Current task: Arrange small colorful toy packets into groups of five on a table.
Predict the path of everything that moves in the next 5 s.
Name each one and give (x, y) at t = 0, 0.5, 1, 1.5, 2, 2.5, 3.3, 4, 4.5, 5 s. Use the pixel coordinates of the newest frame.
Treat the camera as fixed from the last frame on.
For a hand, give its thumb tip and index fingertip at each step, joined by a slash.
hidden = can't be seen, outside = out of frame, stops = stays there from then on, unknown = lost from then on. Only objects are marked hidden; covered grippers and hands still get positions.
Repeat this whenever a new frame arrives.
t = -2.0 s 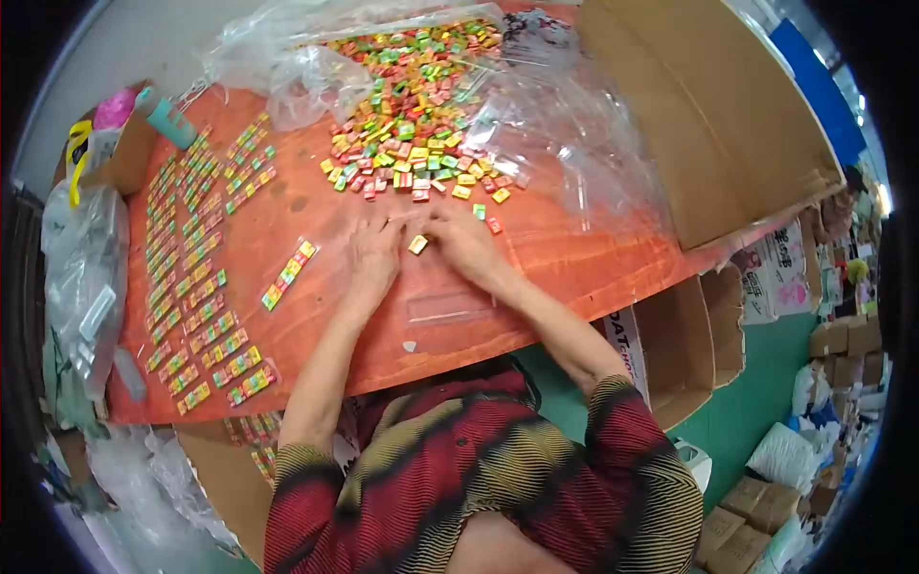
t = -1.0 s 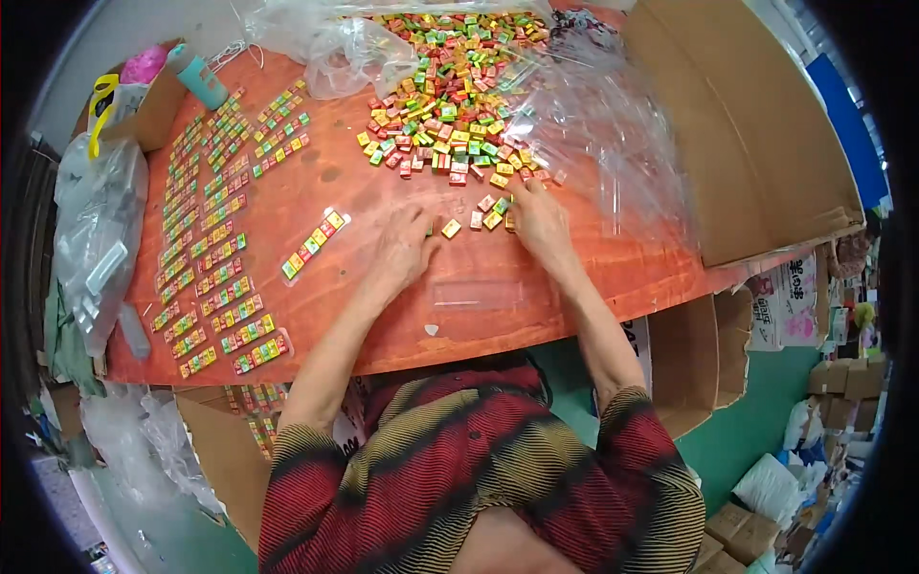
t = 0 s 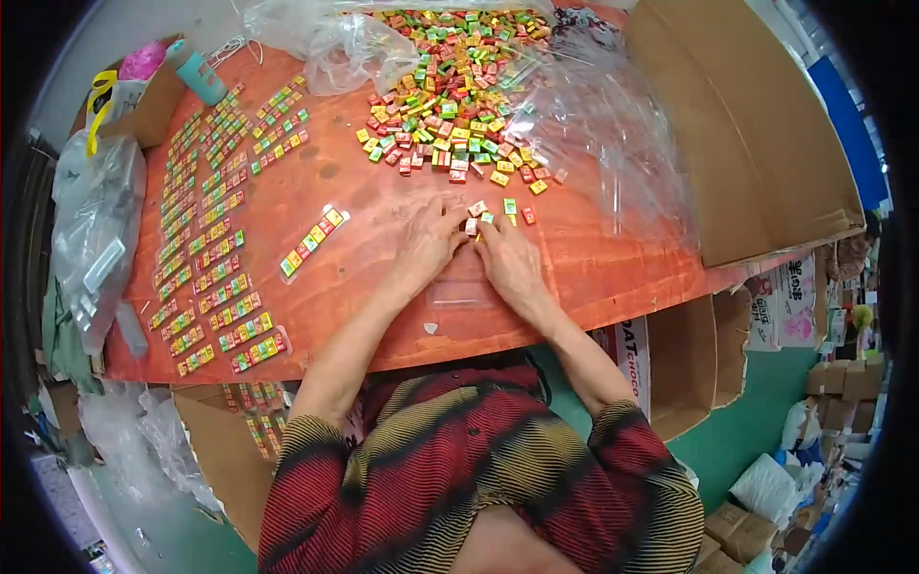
red and white toy packet: (471, 227) (458, 226) (459, 229) (457, 232) (454, 234) (454, 235) hidden hidden hidden hidden
green toy packet: (487, 218) (481, 223) (476, 228) (476, 228) (474, 233) (466, 234) (462, 238) (460, 237) (461, 235) (471, 241)
green toy packet: (510, 205) (510, 205) (510, 205) (510, 205) (510, 205) (503, 201) (501, 227) (499, 244) stops
red toy packet: (528, 215) (528, 215) (528, 215) (528, 215) (528, 215) (528, 215) (528, 215) (528, 215) (513, 233) hidden
left hand: (463, 239)/(466, 217) (451, 239)/(452, 216) (456, 242)/(456, 222) (452, 245)/(454, 225) (451, 247)/(454, 225) (458, 252)/(461, 219) (455, 250)/(460, 229) (456, 249)/(456, 229) (456, 249)/(460, 226) (464, 258)/(467, 232)
right hand: (480, 246)/(484, 230) (481, 224)/(491, 216) (507, 233)/(501, 227) (480, 252)/(488, 222) (489, 256)/(494, 237) (506, 231)/(506, 209) (504, 241)/(496, 229) (551, 244)/(553, 232) (510, 252)/(517, 233) (495, 259)/(486, 232)

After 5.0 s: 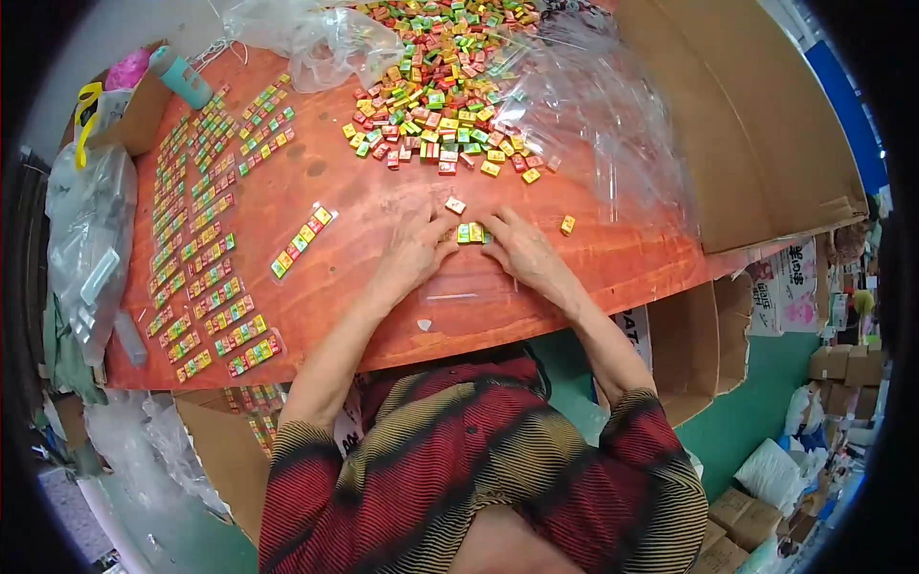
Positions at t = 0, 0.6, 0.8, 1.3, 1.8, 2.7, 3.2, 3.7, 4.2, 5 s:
clear tray prefilled with colorful packets: (302, 241) (302, 241) (302, 241) (302, 241) (283, 196) (269, 184) stops
clear plastic tray: (468, 287) (471, 285) (466, 284) (349, 281) (287, 213) (270, 206) stops
clear plastic tray: hidden hidden hidden hidden hidden (576, 193) (532, 225) (468, 269) (476, 302) (441, 284)
clear plastic tray: hidden hidden hidden hidden hidden hidden hidden hidden (533, 272) (551, 303)
green toy packet: (464, 232) (471, 285) (469, 284) hidden hidden hidden hidden hidden hidden hidden
yellow toy packet: (475, 231) (485, 284) (481, 283) hidden hidden hidden hidden hidden hidden hidden
green toy packet: (485, 234) (491, 271) (493, 281) hidden hidden hidden hidden hidden hidden hidden
yellow toy packet: (567, 224) (567, 224) (567, 224) (567, 224) (567, 224) (523, 221) (479, 200) stops
left hand: (457, 250)/(460, 223) (464, 315)/(455, 279) (465, 331)/(451, 288) (382, 287)/(348, 253) (299, 219)/(285, 191) (521, 265)/(526, 228) (490, 241)/(487, 207) (456, 288)/(460, 276) (468, 263)/(470, 236) (446, 304)/(433, 277)
right hand: (489, 249)/(479, 222) (496, 320)/(502, 280) (485, 338)/(502, 285) (385, 300)/(377, 259) (477, 297)/(473, 262) (580, 213)/(587, 203) (565, 248)/(568, 239) (498, 296)/(502, 285) (521, 266)/(526, 260) (501, 170)/(515, 161)

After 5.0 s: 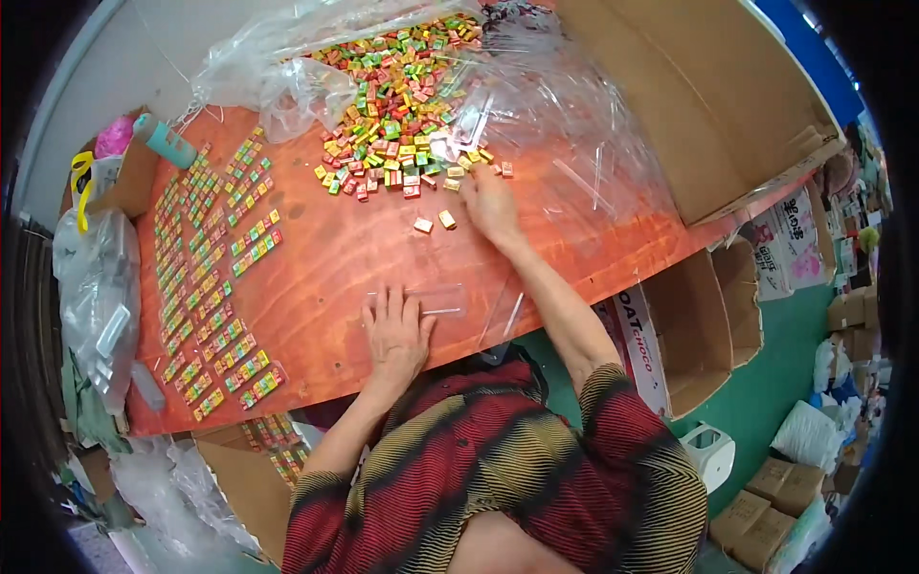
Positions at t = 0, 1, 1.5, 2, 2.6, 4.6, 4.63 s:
clear plastic tray: (419, 303) (421, 285) (399, 287) (369, 295) stops
clear plastic tray: (504, 311) (504, 311) (472, 267) hidden hidden hidden hidden
left hand: (432, 322)/(414, 297) (471, 315)/(471, 279) (411, 316)/(414, 286) (384, 201)/(371, 174) (377, 244)/(371, 214) (370, 260)/(362, 242) (369, 260)/(361, 242)
right hand: (464, 185)/(477, 174) (561, 221)/(561, 215) (497, 287)/(500, 252) (417, 200)/(407, 174) (400, 232)/(392, 220) (374, 225)/(369, 217) (372, 229)/(368, 221)

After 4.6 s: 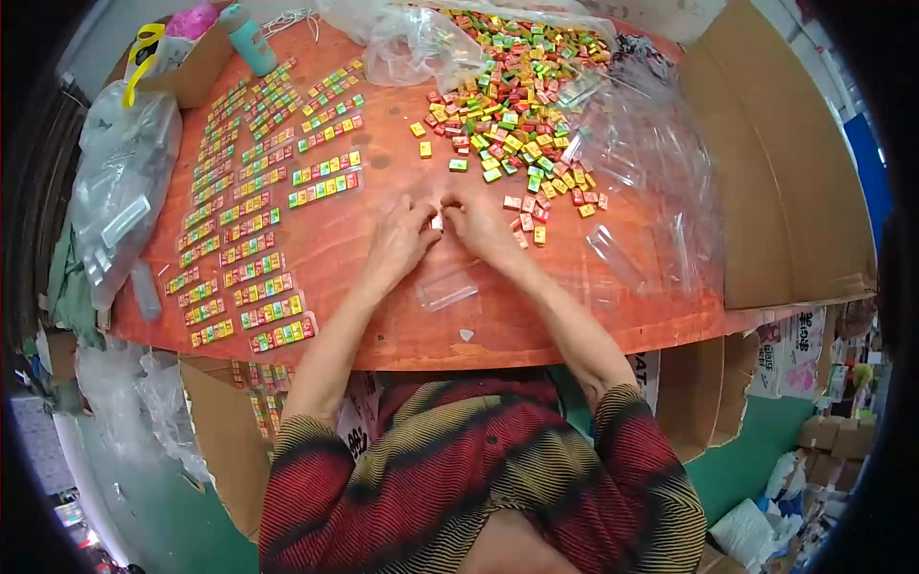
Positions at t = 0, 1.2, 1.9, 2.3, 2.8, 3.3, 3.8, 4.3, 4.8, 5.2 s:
clear plastic tray: (454, 286) (454, 286) (454, 286) (454, 286) (454, 286) (464, 280) (460, 287) (462, 281) (399, 262) (340, 201)
red and white toy packet: (437, 222) (461, 219) (460, 220) (459, 222) (461, 222) (458, 278) (449, 287) (449, 282) hidden hidden
red and white toy packet: hidden (473, 219) (473, 219) (472, 221) (472, 222) (468, 275) (461, 283) (461, 278) hidden hidden
left hand: (439, 237)/(437, 216) (455, 237)/(457, 207) (453, 237)/(456, 209) (452, 238)/(453, 209) (453, 238)/(455, 211) (464, 300)/(453, 271) (449, 318)/(437, 278) (456, 325)/(439, 279) (412, 278)/(407, 244) (350, 216)/(351, 189)
right hand: (455, 208)/(453, 199) (518, 230)/(527, 222) (493, 229)/(497, 218) (495, 238)/(496, 213) (481, 239)/(476, 213) (497, 280)/(486, 261) (503, 298)/(490, 268) (480, 313)/(488, 270) (439, 307)/(443, 259) (551, 308)/(556, 280)

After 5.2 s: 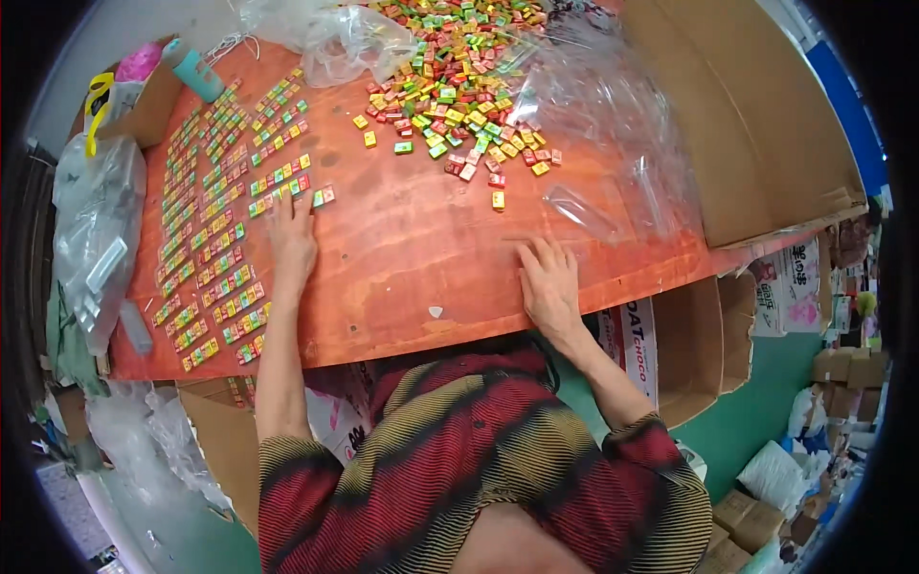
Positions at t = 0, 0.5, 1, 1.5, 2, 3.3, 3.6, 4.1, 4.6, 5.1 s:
clear plastic tray: (546, 253) (443, 251) (420, 288) (432, 293) stops
yellow toy packet: (369, 139) (369, 139) (369, 139) (391, 170) (414, 205) hidden hidden hidden hidden hidden
left hand: (312, 219)/(309, 193) (460, 297)/(458, 264) (455, 311)/(452, 284) (380, 143)/(372, 118) (421, 219)/(410, 184) (402, 166)/(397, 158) (406, 193)/(402, 187) (398, 214)/(389, 184) (437, 228)/(427, 188) (452, 221)/(450, 191)
right hand: (524, 274)/(522, 244) (479, 246)/(481, 225) (462, 186)/(460, 171) (409, 166)/(403, 142) (467, 210)/(448, 190) (421, 159)/(417, 150) (405, 161)/(412, 160) (449, 197)/(445, 182) (469, 199)/(461, 180) (469, 218)/(470, 196)

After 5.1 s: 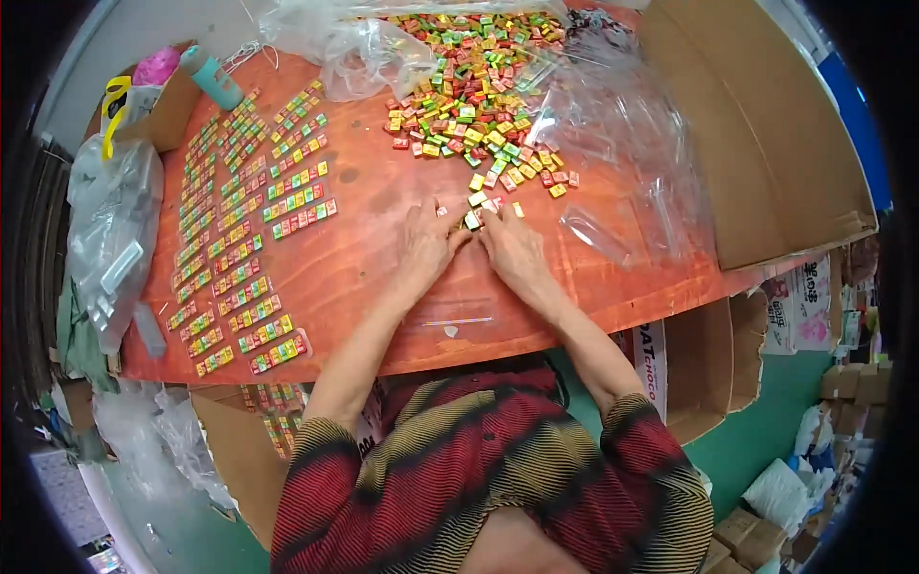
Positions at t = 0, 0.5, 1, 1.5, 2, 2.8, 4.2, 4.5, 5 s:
yellow toy packet: (452, 224) (456, 223) (455, 224) (458, 230) (459, 240) (457, 241) (455, 243) (451, 247) (439, 311)
green toy packet: (472, 220) (473, 223) (470, 231) (467, 234) (471, 244) (471, 244) (466, 243) (464, 246) (450, 310)
red and white toy packet: hidden hidden hidden hidden hidden (491, 242) (476, 242) (475, 246) (463, 310)
left hand: (470, 239)/(468, 210) (459, 241)/(453, 213) (444, 239)/(446, 217) (463, 249)/(465, 213) (452, 255)/(450, 228) (453, 256)/(453, 230) (452, 260)/(456, 229) (452, 266)/(452, 242) (440, 339)/(430, 308)
right hand: (487, 237)/(488, 215) (501, 235)/(494, 212) (489, 233)/(479, 222) (475, 246)/(470, 217) (492, 245)/(492, 229) (520, 244)/(521, 231) (484, 257)/(481, 230) (481, 260)/(477, 236) (475, 354)/(481, 307)

